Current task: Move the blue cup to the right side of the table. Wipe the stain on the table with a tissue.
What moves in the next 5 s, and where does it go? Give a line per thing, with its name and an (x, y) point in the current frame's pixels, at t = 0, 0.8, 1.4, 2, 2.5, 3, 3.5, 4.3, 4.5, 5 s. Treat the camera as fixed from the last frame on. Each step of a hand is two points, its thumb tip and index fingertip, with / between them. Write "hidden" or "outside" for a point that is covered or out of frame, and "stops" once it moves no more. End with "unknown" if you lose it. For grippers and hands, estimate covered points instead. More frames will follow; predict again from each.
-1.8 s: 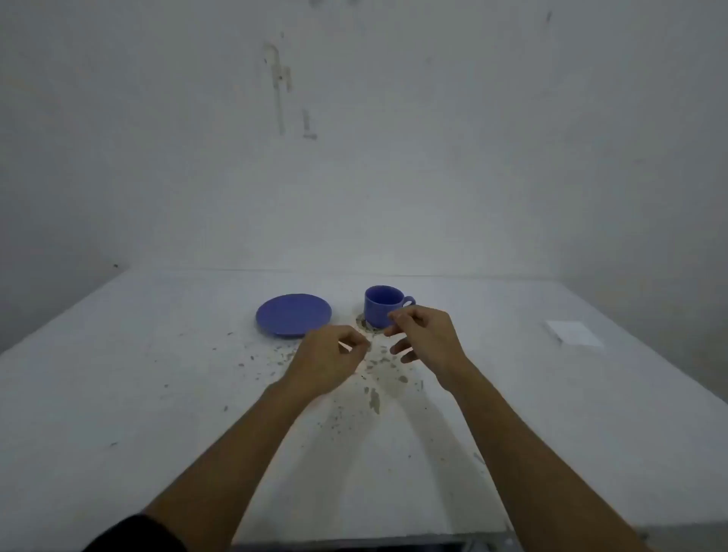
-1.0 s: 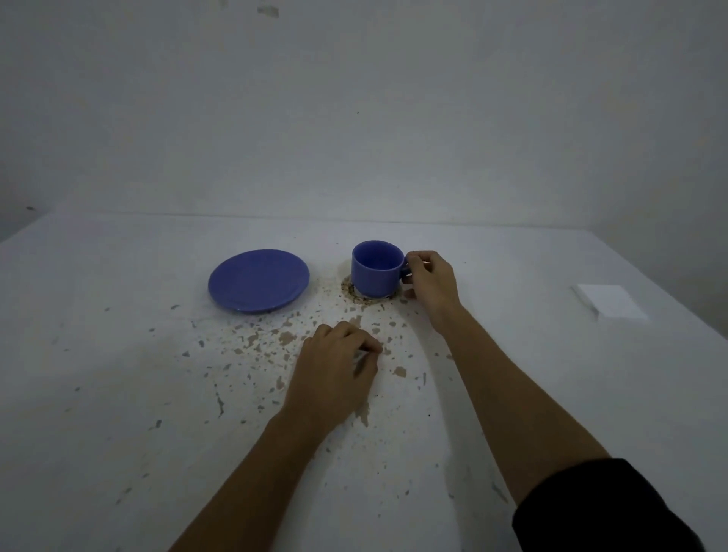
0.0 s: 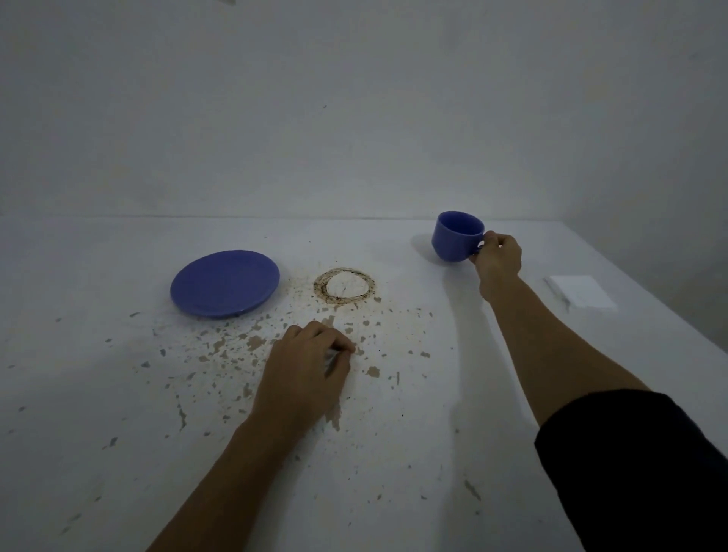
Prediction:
white tissue: (581, 291) (581, 291) (581, 291) (551, 284) (383, 312) (425, 263) (373, 296) (365, 291) (374, 291) (371, 291)
left hand: (347, 348)/(350, 344) (355, 349)/(358, 345) (532, 354)/(527, 354) (518, 339)/(519, 336) (376, 303)/(366, 292) (344, 340)/(344, 324) stops
right hand: (492, 238)/(486, 238) (502, 264)/(498, 263) (559, 305)/(570, 298) (565, 294)/(554, 296) (395, 286)/(391, 290) (421, 272)/(420, 272) (379, 301)/(371, 284) (357, 307)/(357, 302) (374, 303)/(373, 297) (368, 304)/(369, 302)

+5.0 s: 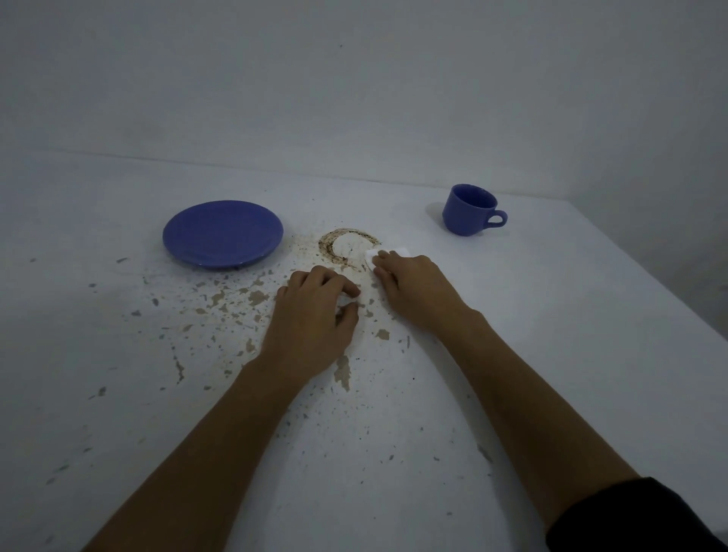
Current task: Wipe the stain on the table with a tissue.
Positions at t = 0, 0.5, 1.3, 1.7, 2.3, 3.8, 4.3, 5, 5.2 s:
white tissue: (381, 253) (375, 252) (372, 249) (371, 249) (379, 246) (381, 238) (385, 241) (381, 245) (380, 240)
right hand: (379, 265)/(377, 264) (368, 267)/(368, 271) (366, 263)/(363, 263) (370, 263)/(363, 258) (372, 264)/(368, 260) (381, 248)/(375, 246) (383, 251)/(379, 246) (385, 253)/(382, 242) (392, 249)/(381, 235)

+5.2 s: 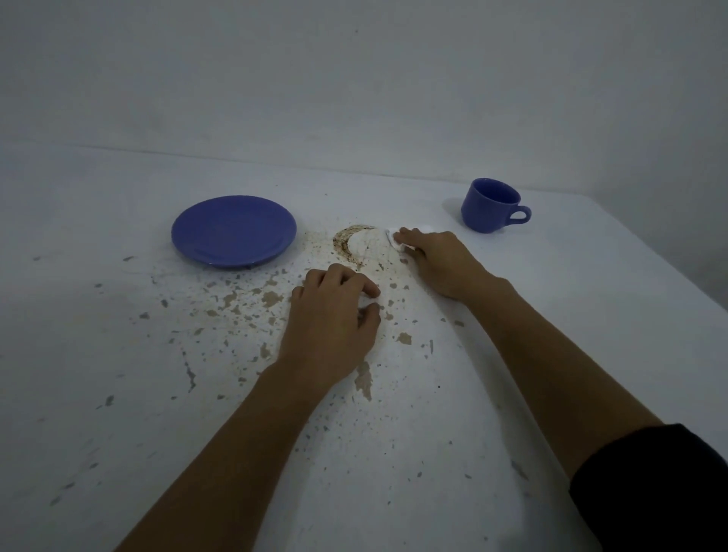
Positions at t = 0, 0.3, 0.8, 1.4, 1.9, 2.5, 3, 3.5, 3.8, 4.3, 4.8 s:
white tissue: (397, 237) (371, 233) (356, 222) (376, 222) (371, 239) (360, 211) (352, 219) (341, 235) (335, 243) (335, 230) (349, 242)
left hand: (374, 298)/(375, 286) (375, 298)/(375, 285) (374, 298)/(375, 286) (375, 296)/(377, 286) (375, 297)/(376, 286) (374, 297)/(376, 287) (374, 299)/(375, 286) (375, 297)/(377, 286) (376, 298)/(373, 287) (375, 298)/(375, 284) (358, 296)/(361, 285)
right hand: (410, 247)/(398, 232) (382, 241)/(372, 239) (370, 232)/(360, 228) (389, 209)/(376, 207) (391, 231)/(371, 231) (366, 224)/(354, 220) (363, 230)/(347, 223) (365, 235)/(342, 234) (358, 243)/(334, 243) (347, 240)/(331, 235) (363, 261)/(340, 250)

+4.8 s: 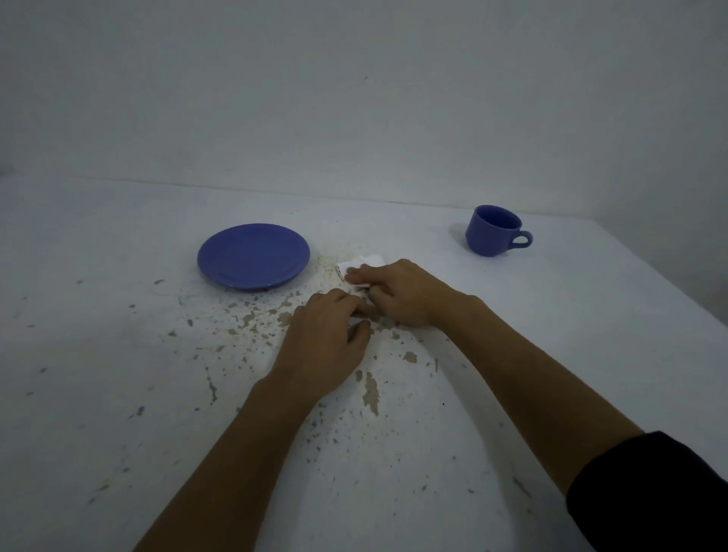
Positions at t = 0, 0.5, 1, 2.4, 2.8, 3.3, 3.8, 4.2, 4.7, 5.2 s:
white tissue: (358, 266) (349, 280) (370, 248) (369, 259) (369, 245) (359, 247) (352, 265) (380, 251) (385, 239) (398, 266)
right hand: (372, 284)/(350, 274) (357, 280)/(350, 270) (376, 235)/(373, 227) (381, 248)/(373, 252) (372, 257)/(370, 257) (365, 252)/(361, 247) (362, 267)/(355, 262) (394, 251)/(387, 252) (406, 246)/(393, 243) (411, 267)/(400, 260)

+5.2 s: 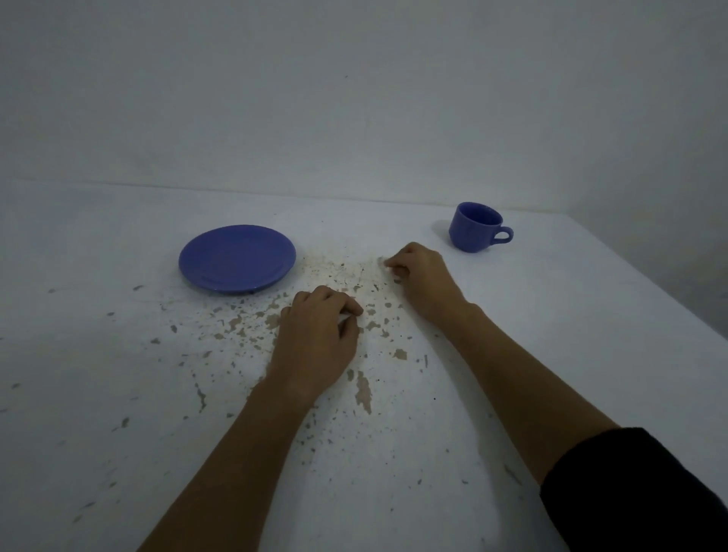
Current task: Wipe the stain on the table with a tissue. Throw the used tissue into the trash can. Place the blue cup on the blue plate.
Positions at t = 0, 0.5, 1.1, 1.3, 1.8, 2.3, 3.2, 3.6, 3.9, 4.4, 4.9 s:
white tissue: (384, 264) (366, 278) (369, 298) (370, 305) (555, 347) outside hidden hidden hidden hidden hidden
left hand: (352, 311)/(360, 305) (342, 309)/(359, 310) (315, 302)/(336, 304) (314, 308)/(342, 313) (434, 394)/(470, 402) outside outside (694, 536)/(715, 530) (402, 398)/(418, 390) (298, 373)/(306, 363) (222, 295)/(204, 279)
right hand: (398, 265)/(387, 258) (381, 282)/(370, 277) (337, 286)/(327, 282) (384, 304)/(371, 296) (559, 356)/(541, 330) outside outside outside (447, 383)/(434, 387) (334, 358)/(331, 326) (334, 357)/(331, 325)

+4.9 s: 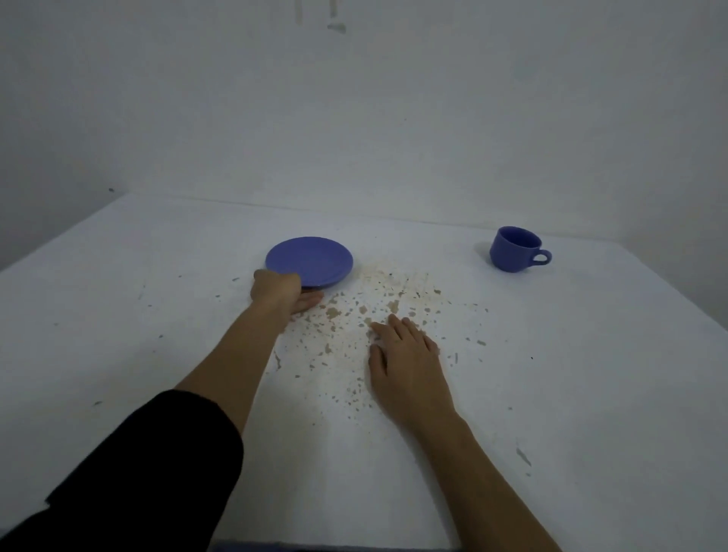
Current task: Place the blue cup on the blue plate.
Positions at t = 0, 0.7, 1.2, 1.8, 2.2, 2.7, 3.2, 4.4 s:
blue cup: (514, 249) (514, 249) (514, 249) (514, 249) (513, 249) (512, 250) (417, 249) (405, 258)
blue plate: (309, 261) (401, 270) stops
left hand: (295, 289)/(281, 277) (378, 281)/(374, 273) (368, 277)/(365, 283) (429, 343)/(429, 336) (428, 339)/(424, 335) (430, 339)/(426, 337) (408, 352)/(406, 338) (408, 351)/(406, 338)
right hand: (377, 343)/(377, 319) (378, 341)/(374, 323) (386, 341)/(378, 340) (519, 275)/(528, 270) (545, 253)/(543, 255) (543, 264)/(538, 263) (450, 259)/(446, 254) (439, 250)/(437, 243)

